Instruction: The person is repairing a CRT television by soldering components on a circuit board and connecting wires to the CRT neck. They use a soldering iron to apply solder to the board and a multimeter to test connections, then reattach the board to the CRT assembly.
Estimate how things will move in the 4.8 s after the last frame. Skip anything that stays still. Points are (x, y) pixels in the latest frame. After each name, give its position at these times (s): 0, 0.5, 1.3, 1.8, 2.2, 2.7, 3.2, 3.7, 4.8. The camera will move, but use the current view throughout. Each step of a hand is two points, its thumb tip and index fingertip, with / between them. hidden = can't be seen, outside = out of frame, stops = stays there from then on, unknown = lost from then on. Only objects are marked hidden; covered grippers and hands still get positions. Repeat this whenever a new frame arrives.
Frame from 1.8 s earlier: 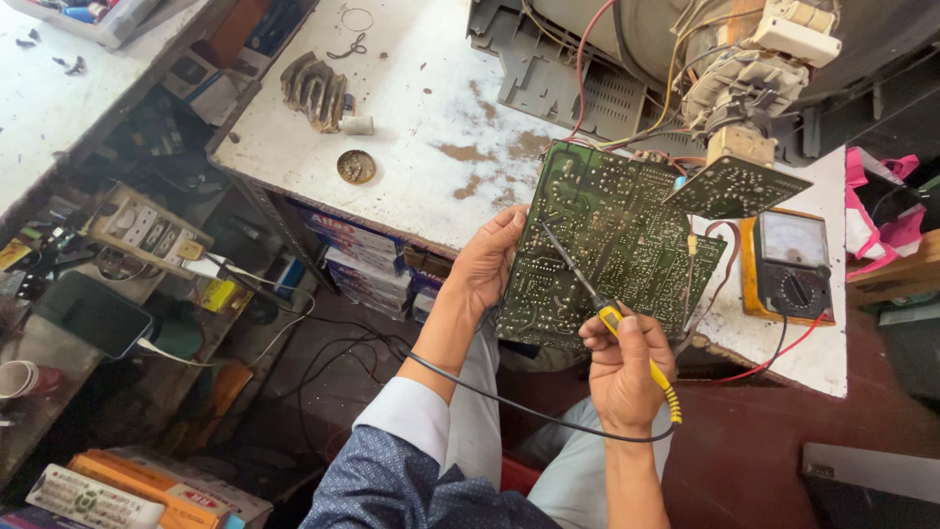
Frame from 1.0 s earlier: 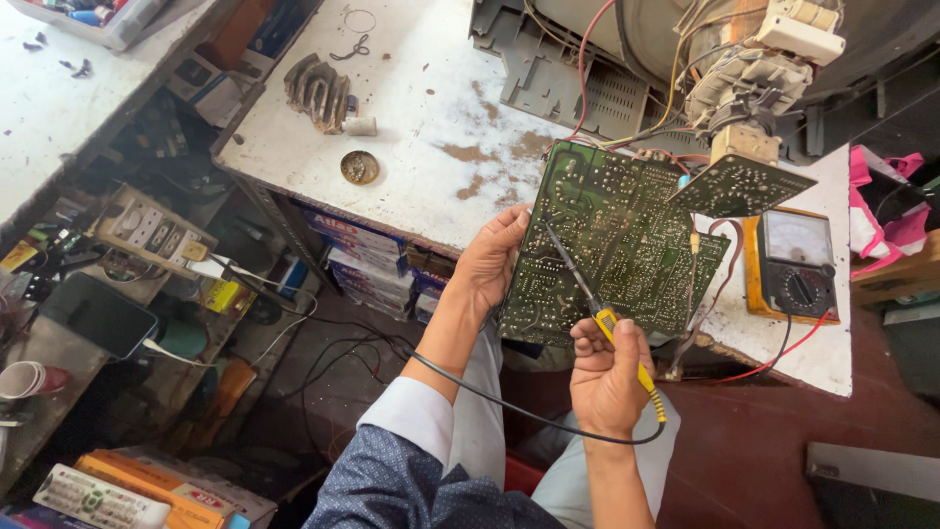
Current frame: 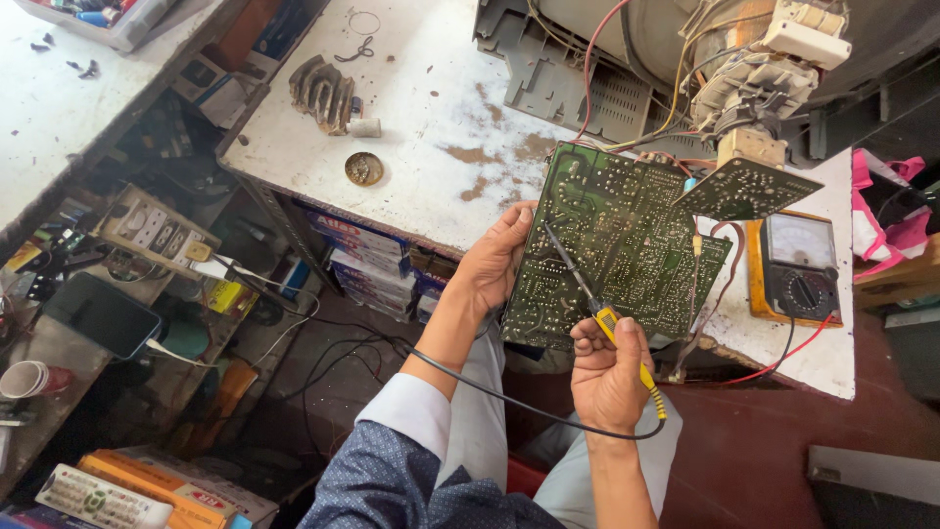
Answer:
yellow-handled soldering iron: (607, 317) (613, 319) (607, 321) (605, 320) (608, 320) (608, 320) (608, 319) (603, 319) (586, 328)
right hand: (630, 323)/(610, 319) (636, 321)/(618, 319) (628, 329)/(615, 320) (625, 328)/(612, 319) (631, 329)/(615, 322) (632, 326)/(612, 321) (631, 324)/(612, 319) (624, 327)/(611, 319) (589, 340)/(595, 321)

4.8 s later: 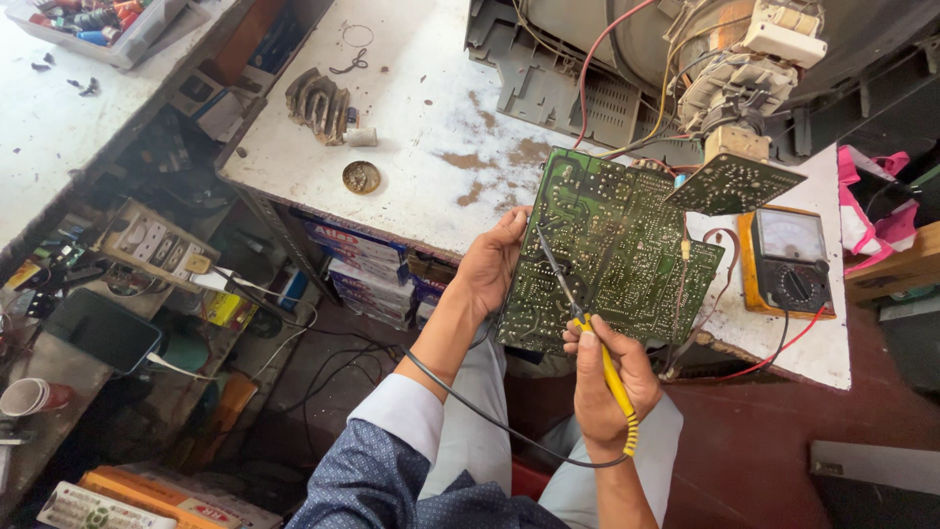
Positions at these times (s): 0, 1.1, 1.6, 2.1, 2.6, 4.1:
yellow-handled soldering iron: (585, 326) (586, 324) (594, 319) (592, 320) (746, 403) (661, 365)
large green circuit board: (607, 253) (607, 254) (607, 254) (606, 257) (589, 263) (617, 262)
right hand: (588, 338)/(593, 320) (599, 335)/(598, 317) (618, 326)/(603, 320) (614, 318)/(596, 320) (771, 413)/(744, 412) (602, 384)/(635, 377)

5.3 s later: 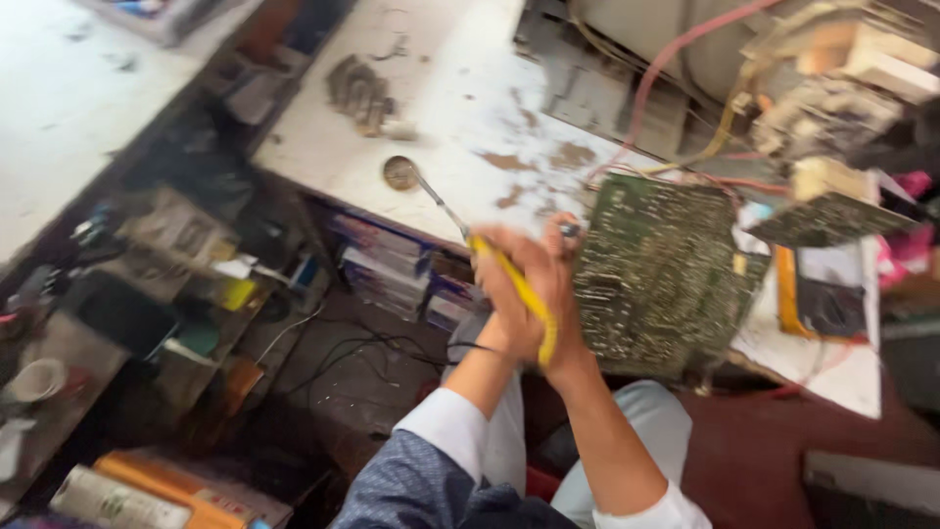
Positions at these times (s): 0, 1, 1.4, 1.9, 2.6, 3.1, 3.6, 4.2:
yellow-handled soldering iron: (480, 245) (663, 372) (643, 374) (639, 376) (650, 376) (659, 364) (649, 360) (651, 356)
small dark capacitor: (568, 229) (441, 207) outside hidden hidden hidden hidden hidden
left hand: (534, 236)/(529, 227) (452, 169)/(451, 160) outside (422, 180)/(420, 169) (568, 257)/(590, 262) stops
right hand: (491, 268)/(487, 245) (582, 368)/(632, 379) (570, 360)/(616, 378) (569, 367)/(608, 385) (578, 382)/(627, 388) (677, 380)/(668, 352) (662, 373)/(656, 346) (672, 371)/(658, 346)

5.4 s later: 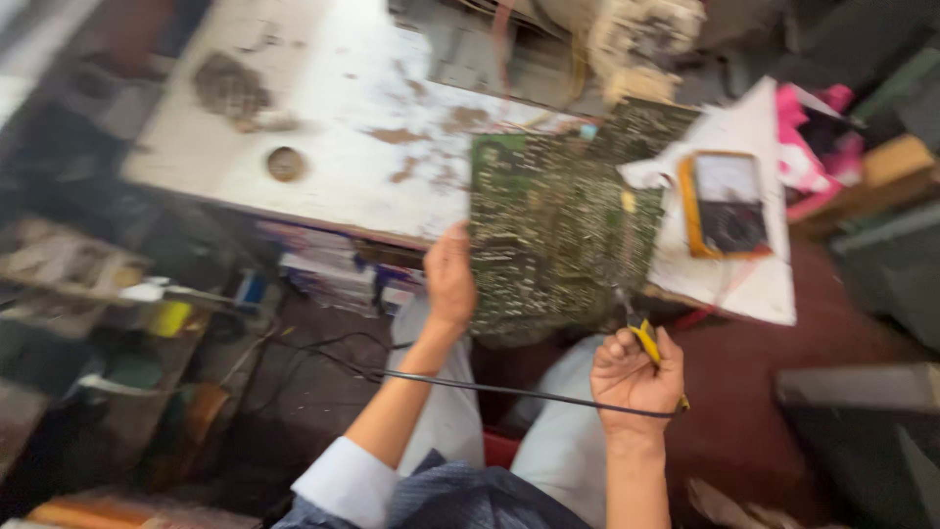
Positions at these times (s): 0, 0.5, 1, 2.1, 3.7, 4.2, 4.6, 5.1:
yellow-handled soldering iron: (642, 332) (702, 358) (370, 200) (233, 154) stops
large green circuit board: (561, 235) (544, 234) (580, 223) (573, 220) (576, 240) (564, 235) stops
small blue capacitor: hidden hidden hidden hidden hidden (444, 226) (461, 218) (451, 212)
left hand: (457, 229)/(473, 222) (451, 228)/(480, 227) (468, 233)/(485, 229) (478, 224)/(488, 233) (289, 59)/(291, 53) (438, 216)/(448, 217) (449, 204)/(461, 212) (438, 206)/(449, 204)
right hand: (665, 333)/(642, 328) (722, 368)/(697, 360) (355, 240)/(363, 208) (535, 345)/(570, 311) (568, 319)/(584, 303) (551, 338)/(571, 317) stops

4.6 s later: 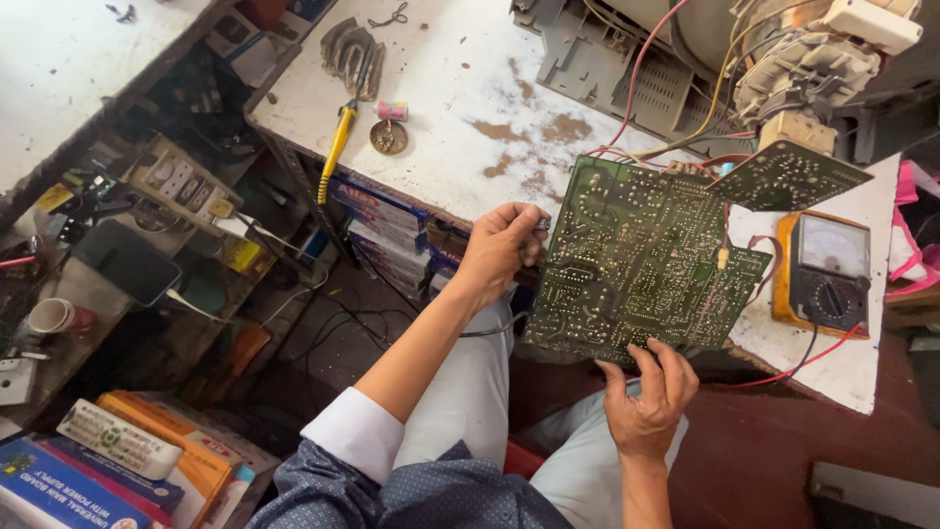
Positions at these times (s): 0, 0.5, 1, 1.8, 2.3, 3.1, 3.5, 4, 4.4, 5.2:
yellow-handled soldering iron: (347, 118) (347, 118) (347, 118) (347, 118) (347, 118) (347, 118) (347, 118) (347, 118) (347, 118) (440, 163)
large green circuit board: (640, 264) (642, 264) (639, 274) (652, 231) (639, 257) (647, 256) (664, 228) stops
small blue capacitor: (542, 225) (534, 217) (530, 239) (539, 199) (539, 220) (544, 206) (559, 185) (534, 203) (366, 281) (327, 237)
left hand: (533, 208)/(543, 219) (524, 209)/(534, 209) (519, 243)/(528, 227) (529, 206)/(537, 195) (532, 222)/(540, 211) (535, 212)/(541, 203) (552, 183)/(556, 174) (523, 209)/(529, 201) (362, 290)/(366, 275) (320, 247)/(323, 228)
right hand: (605, 364)/(630, 348) (606, 364)/(631, 349) (599, 369)/(630, 354) (610, 343)/(636, 320) (606, 361)/(616, 341) (619, 361)/(623, 343) (627, 338)/(651, 307) (627, 358)/(647, 339) (425, 248)/(401, 216) (453, 156)/(453, 151)

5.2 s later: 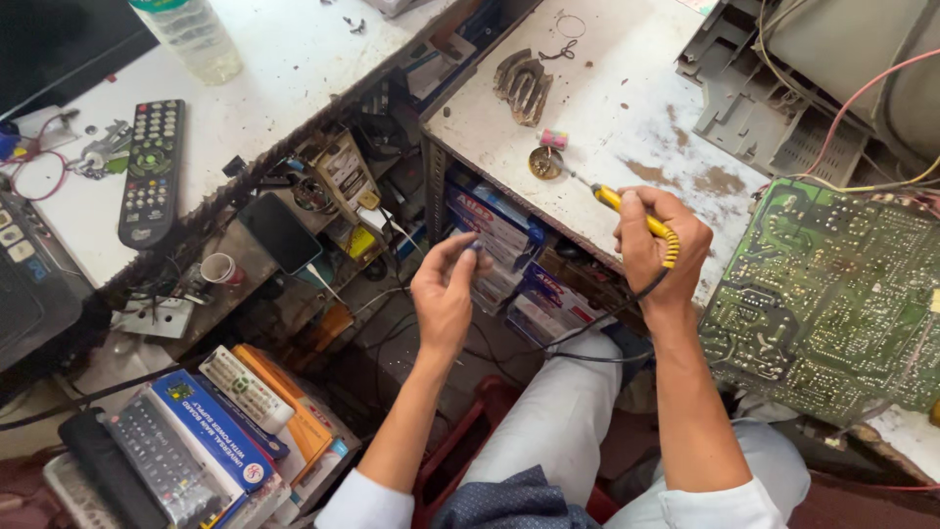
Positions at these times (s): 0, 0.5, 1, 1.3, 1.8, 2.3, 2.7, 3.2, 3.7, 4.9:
yellow-handled soldering iron: (609, 197) (628, 202) (631, 296) (624, 288) (625, 290) (625, 291) (626, 290) (622, 291) (620, 291) (498, 126)
small blue capacitor: (476, 245) (526, 206) (562, 204) (562, 205) (561, 207) (560, 207) (560, 205) (561, 205) (560, 206) (470, 226)
left hand: (469, 253)/(472, 237) (522, 211)/(526, 196) (556, 208)/(561, 199) (556, 209)/(562, 200) (554, 209)/(560, 201) (554, 209)/(560, 202) (551, 207)/(558, 204) (552, 205)/(557, 206) (553, 205)/(556, 207) (463, 234)/(464, 220)
right hand: (632, 194)/(627, 188) (671, 210)/(650, 199) (632, 304)/(637, 292) (625, 293)/(628, 283) (634, 292)/(631, 287) (640, 292)/(633, 290) (642, 290)/(633, 290) (632, 293)/(626, 289) (633, 293)/(627, 290) (496, 172)/(492, 127)

